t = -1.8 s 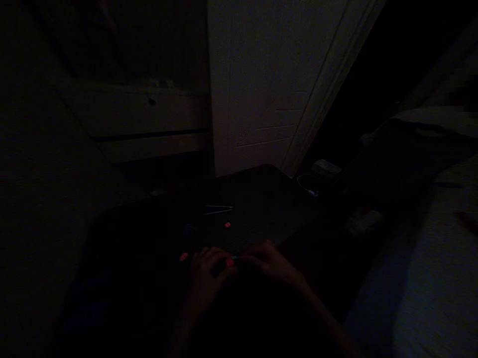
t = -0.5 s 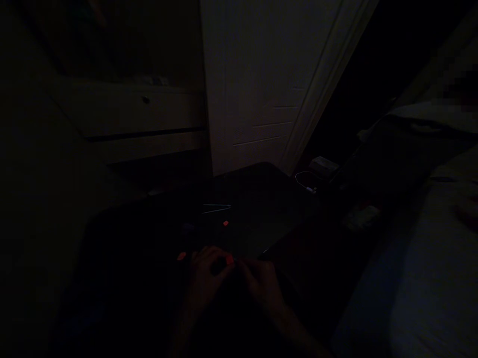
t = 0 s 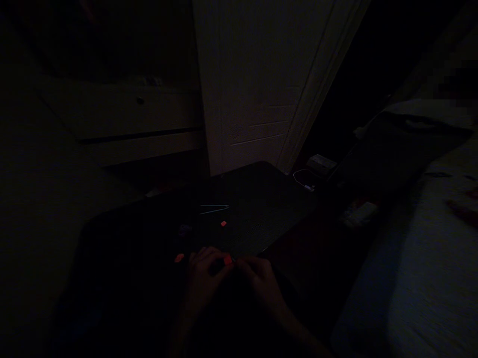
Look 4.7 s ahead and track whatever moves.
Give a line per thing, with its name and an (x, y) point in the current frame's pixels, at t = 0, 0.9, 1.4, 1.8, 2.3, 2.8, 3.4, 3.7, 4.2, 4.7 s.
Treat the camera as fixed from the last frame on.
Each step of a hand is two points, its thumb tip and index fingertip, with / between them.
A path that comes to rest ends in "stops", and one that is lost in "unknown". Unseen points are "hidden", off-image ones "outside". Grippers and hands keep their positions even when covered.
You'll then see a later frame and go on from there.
thin sculpting knife: (247, 258) (242, 258) (240, 258) (239, 264) (237, 271) (241, 260) (246, 262) (245, 259) (240, 258) (239, 261)
left hand: (230, 262)/(229, 261) (227, 262)/(230, 255) (222, 259)/(227, 253) (225, 258)/(227, 254) (228, 257)/(226, 254) (225, 257)/(222, 253) (222, 260)/(226, 253) (222, 266)/(225, 257) stops
right hand: (238, 258)/(232, 265) (244, 250)/(237, 254) (240, 258)/(230, 256) (236, 267)/(227, 254) (239, 268)/(229, 259) (242, 258)/(232, 250) (236, 274)/(223, 262) (237, 266)/(227, 262) (237, 262)/(231, 260) (240, 264)/(232, 265)

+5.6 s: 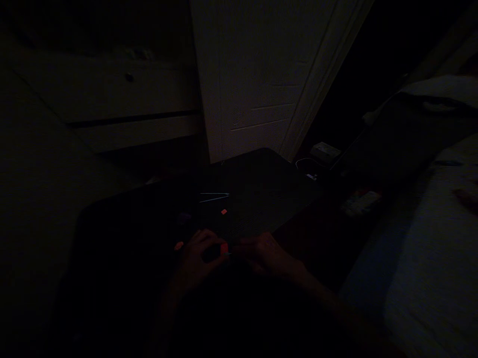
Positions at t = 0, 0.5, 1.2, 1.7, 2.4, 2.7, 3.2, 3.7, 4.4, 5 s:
thin sculpting knife: hidden hidden hidden (238, 245) (241, 247) (241, 251) (241, 249) (242, 247) (240, 238) (240, 225)
right hand: (242, 256)/(235, 261) (243, 252)/(233, 254) (241, 252)/(232, 255) (237, 248)/(230, 249) (243, 251)/(237, 254) (243, 255)/(239, 261) (242, 250)/(233, 252) (243, 250)/(237, 255) (239, 241)/(235, 243) (243, 230)/(233, 223)

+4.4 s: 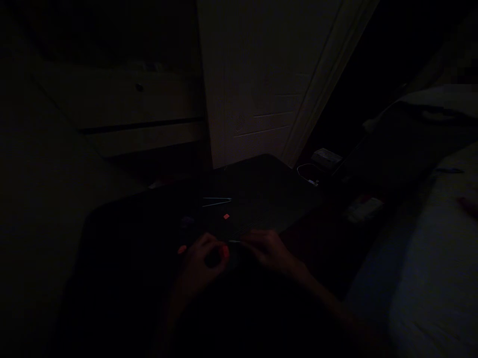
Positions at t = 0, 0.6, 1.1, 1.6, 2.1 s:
thin sculpting knife: (242, 243) (242, 230) (242, 234) (239, 245) (238, 255)
right hand: (241, 245)/(237, 247) (245, 235)/(235, 227) (248, 238)/(235, 232) (232, 248)/(225, 247) (233, 255)/(220, 254)

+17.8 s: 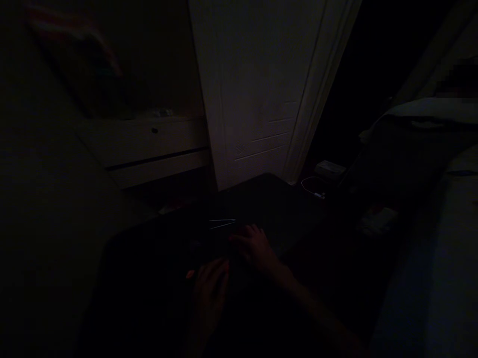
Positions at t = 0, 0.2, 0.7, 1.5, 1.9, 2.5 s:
left hand: (224, 273)/(230, 263) (223, 273)/(229, 262) (219, 273)/(217, 258) (218, 273)/(219, 259) (221, 275)/(219, 258) (192, 273)/(195, 274)
right hand: (237, 245)/(230, 237) (231, 239)/(228, 236) (226, 271)/(214, 269) (227, 273)/(217, 270) (232, 244)/(228, 244) (244, 265)/(233, 253)

